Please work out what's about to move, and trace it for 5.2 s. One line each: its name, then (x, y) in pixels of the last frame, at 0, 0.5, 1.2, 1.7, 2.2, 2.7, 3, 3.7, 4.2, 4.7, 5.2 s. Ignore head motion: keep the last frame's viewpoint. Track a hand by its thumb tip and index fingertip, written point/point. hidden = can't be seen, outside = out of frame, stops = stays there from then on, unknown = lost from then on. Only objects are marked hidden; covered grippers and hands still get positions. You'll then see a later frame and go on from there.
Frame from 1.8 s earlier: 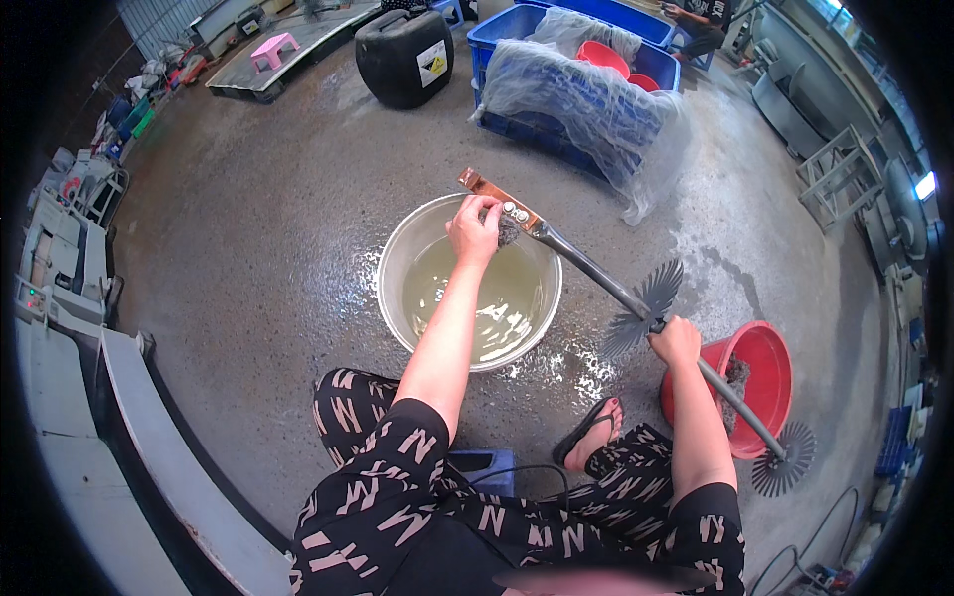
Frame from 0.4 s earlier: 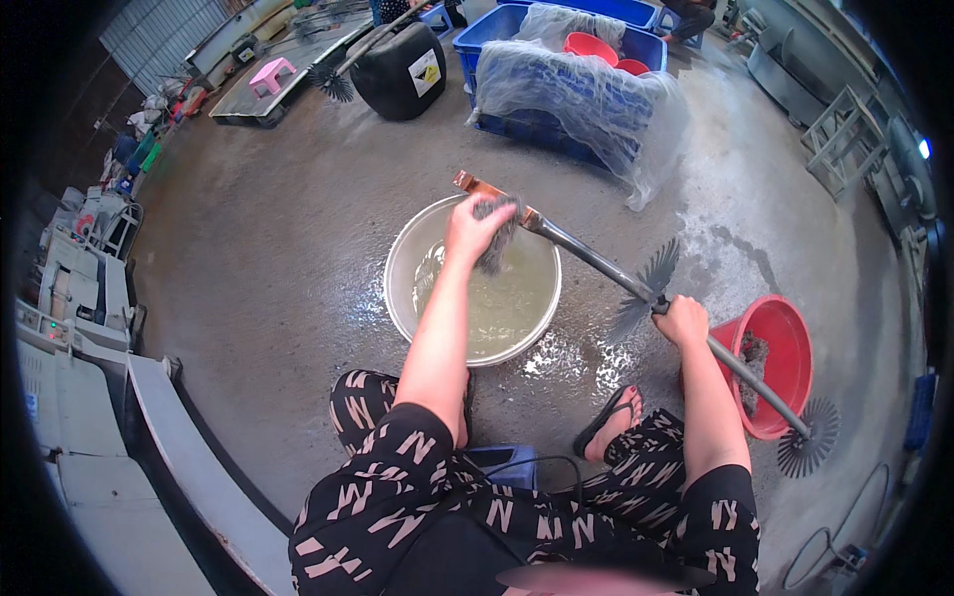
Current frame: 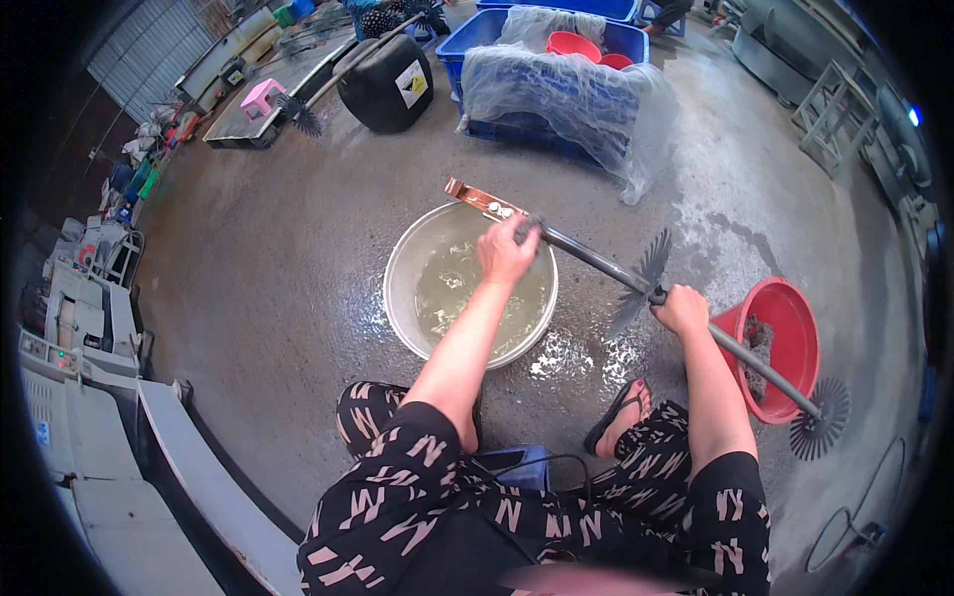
steel wool scrubber: (526, 232) (473, 279) (453, 255) (560, 259) (562, 276) (480, 289) (478, 323) (436, 217) (439, 220) (463, 301) (472, 242)
left hand: (530, 228)/(516, 218) (481, 266)/(468, 257) (457, 235)/(444, 232) (582, 252)/(571, 243) (622, 272)/(614, 264) (498, 282)/(487, 277) (479, 322)/(472, 313) (454, 218)/(442, 214) (445, 218)/(434, 219) (472, 293)/(465, 288) (481, 239)/(471, 234)
right hand: (657, 309)/(670, 302) (657, 305)/(670, 294) (656, 319)/(666, 318) (652, 319)/(664, 307) (654, 316)/(662, 296) (668, 320)/(666, 308) (676, 319)/(678, 306) (673, 316)/(674, 306) (677, 322)/(683, 310) (682, 320)/(680, 311) (673, 322)/(682, 310)

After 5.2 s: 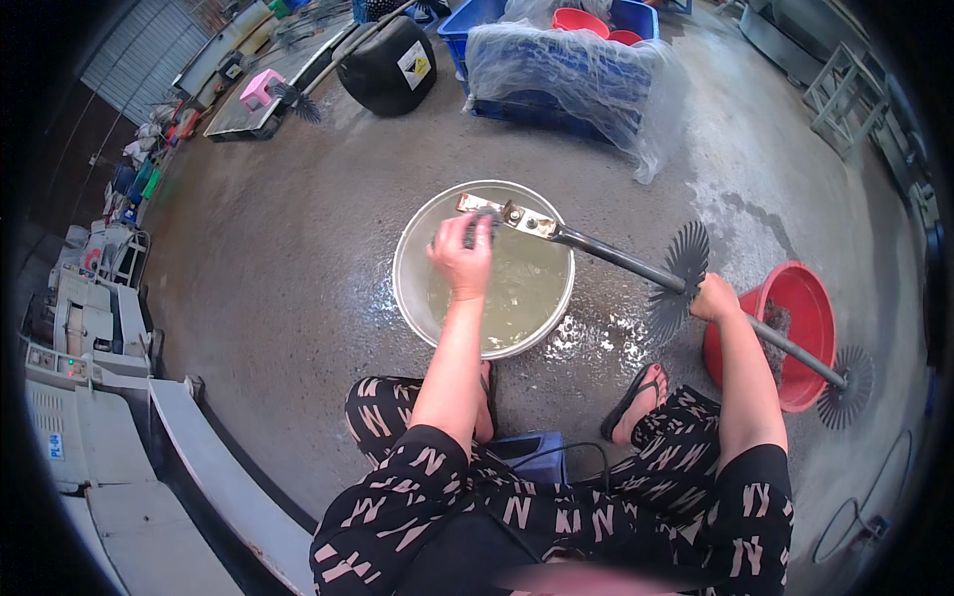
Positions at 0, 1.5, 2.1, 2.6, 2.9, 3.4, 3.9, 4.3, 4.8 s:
steel wool scrubber: (481, 225) (506, 233) (527, 237) (527, 231) (498, 284) (488, 261) (498, 219) (480, 278) (523, 259)
left hand: (491, 222)/(481, 217) (505, 247)/(505, 240) (540, 250)/(526, 234) (529, 241)/(528, 229) (499, 285)/(497, 269) (506, 254)/(493, 237) (504, 229)/(504, 217) (484, 288)/(486, 276) (530, 274)/(531, 241)

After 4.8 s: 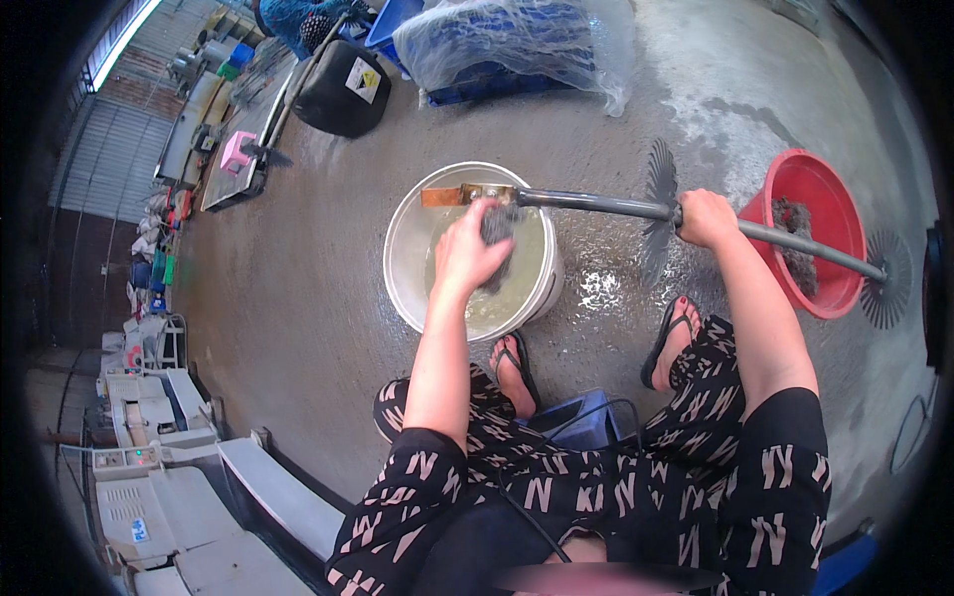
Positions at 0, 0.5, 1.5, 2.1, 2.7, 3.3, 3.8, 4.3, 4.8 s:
metal rod with slotted discs and copper hook: (663, 213) (661, 209) (658, 214) (665, 210) (678, 200) (689, 204) (693, 200) (698, 204) (670, 199)
steel wool scrubber: (496, 234) (489, 195) (489, 216) (497, 301) (481, 212) (476, 220) (472, 227) hidden hidden
left hand: (507, 246)/(499, 214) (497, 209)/(483, 190) (499, 241)/(494, 224) (499, 299)/(506, 282) (486, 230)/(483, 211) (514, 292)/(514, 285) (459, 219)/(460, 212) (514, 249)/(495, 229) (521, 293)/(518, 269)
right hand: (688, 225)/(686, 214) (689, 224)/(683, 210) (685, 223)/(683, 209) (690, 215)/(687, 203) (704, 211)/(703, 204) (711, 228)/(698, 200) (713, 223)/(701, 197) (718, 231)/(703, 198) (700, 224)/(696, 197)

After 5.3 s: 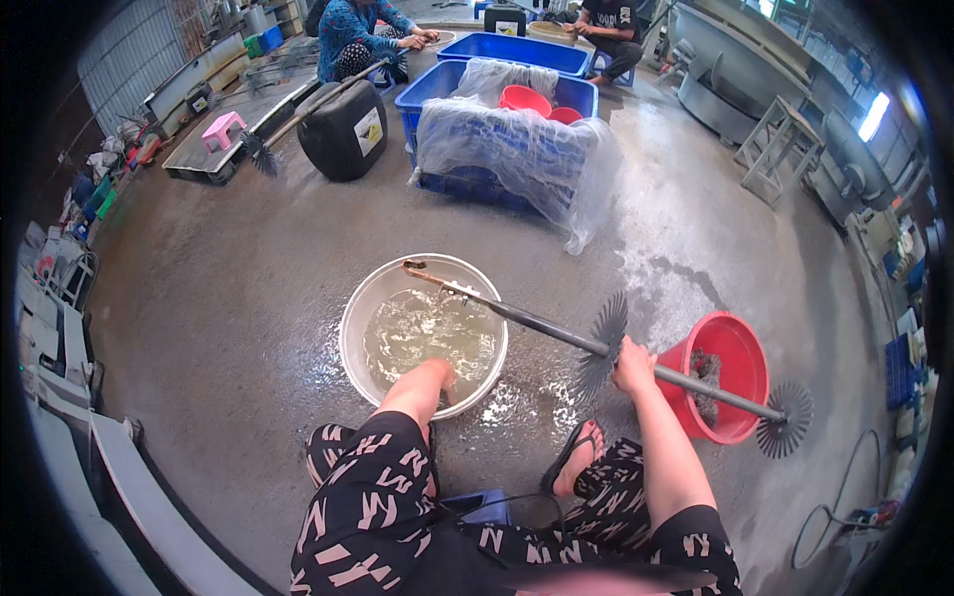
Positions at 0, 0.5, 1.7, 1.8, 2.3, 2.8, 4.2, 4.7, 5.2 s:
steel wool scrubber: hidden (423, 390) (492, 296) (508, 295) (492, 265) (479, 257) (421, 356) (450, 292) (430, 334)
left hand: (445, 397)/(439, 385) (442, 399)/(434, 399) (503, 306)/(495, 283) (509, 298)/(500, 275) (492, 271)/(479, 250) (487, 262)/(473, 244) (428, 355)/(422, 334) (453, 301)/(449, 286) (429, 354)/(429, 337)
right hand: (617, 364)/(623, 349) (616, 355)/(619, 344) (614, 345)/(612, 343) stops

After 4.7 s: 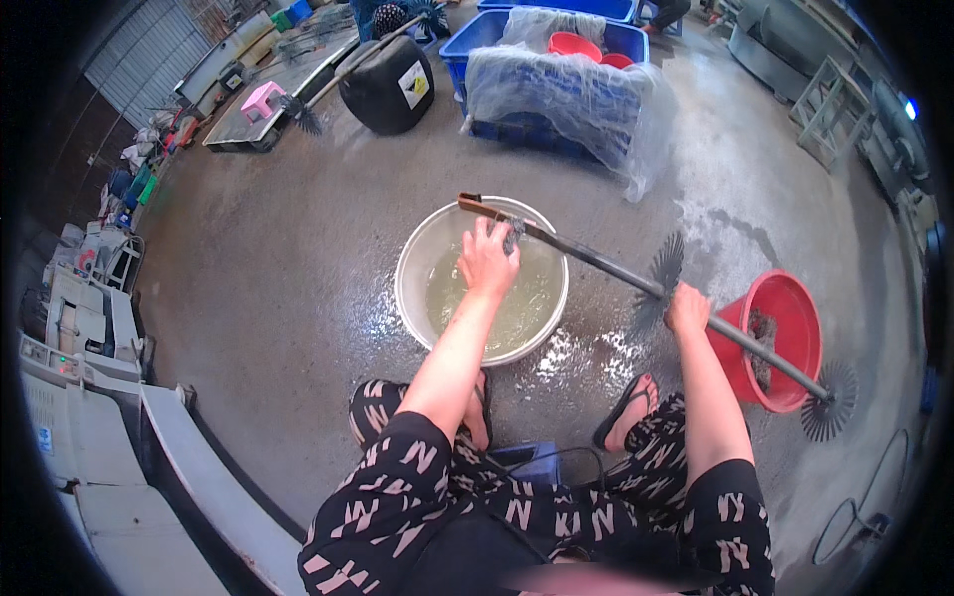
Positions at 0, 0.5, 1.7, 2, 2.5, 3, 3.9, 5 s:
steel wool scrubber: (510, 235) (488, 281) (504, 237) (499, 246) (503, 248) (511, 247) (503, 244) (510, 233)
left hand: (513, 244)/(508, 229) (487, 301)/(487, 283) (505, 243)/(505, 215) (505, 254)/(502, 222) (508, 254)/(505, 219) (510, 252)/(510, 223) (510, 249)/(511, 223) (523, 248)/(515, 239)

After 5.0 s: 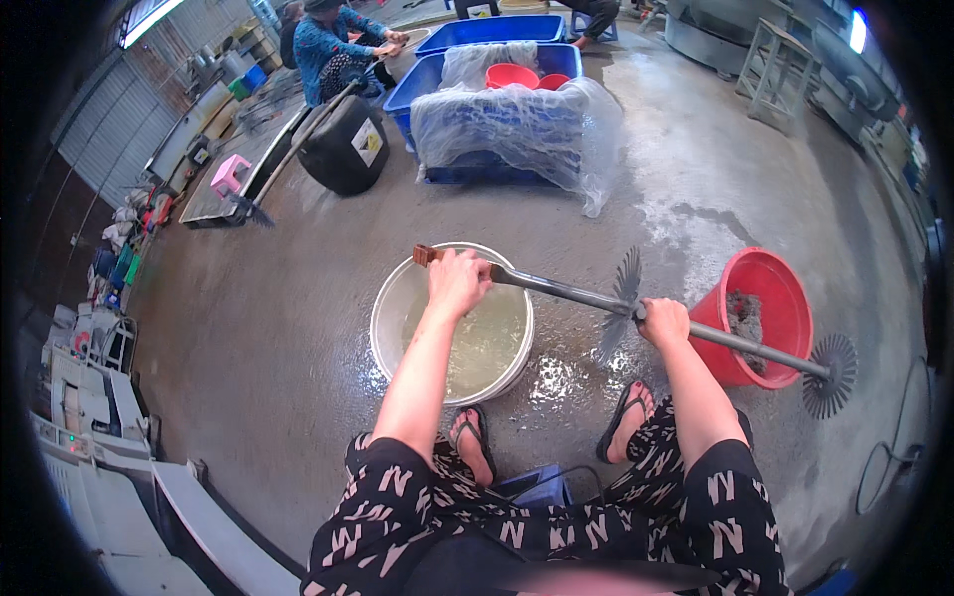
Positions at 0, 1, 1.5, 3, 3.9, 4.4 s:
steel wool scrubber: (471, 274) (498, 297) (481, 348) (471, 275) (463, 255) (470, 256)
left hand: (486, 286)/(476, 279) (504, 298)/(496, 294) (497, 340)/(493, 323) (476, 255)/(468, 246) (481, 259)/(480, 248) (480, 260)/(477, 250)

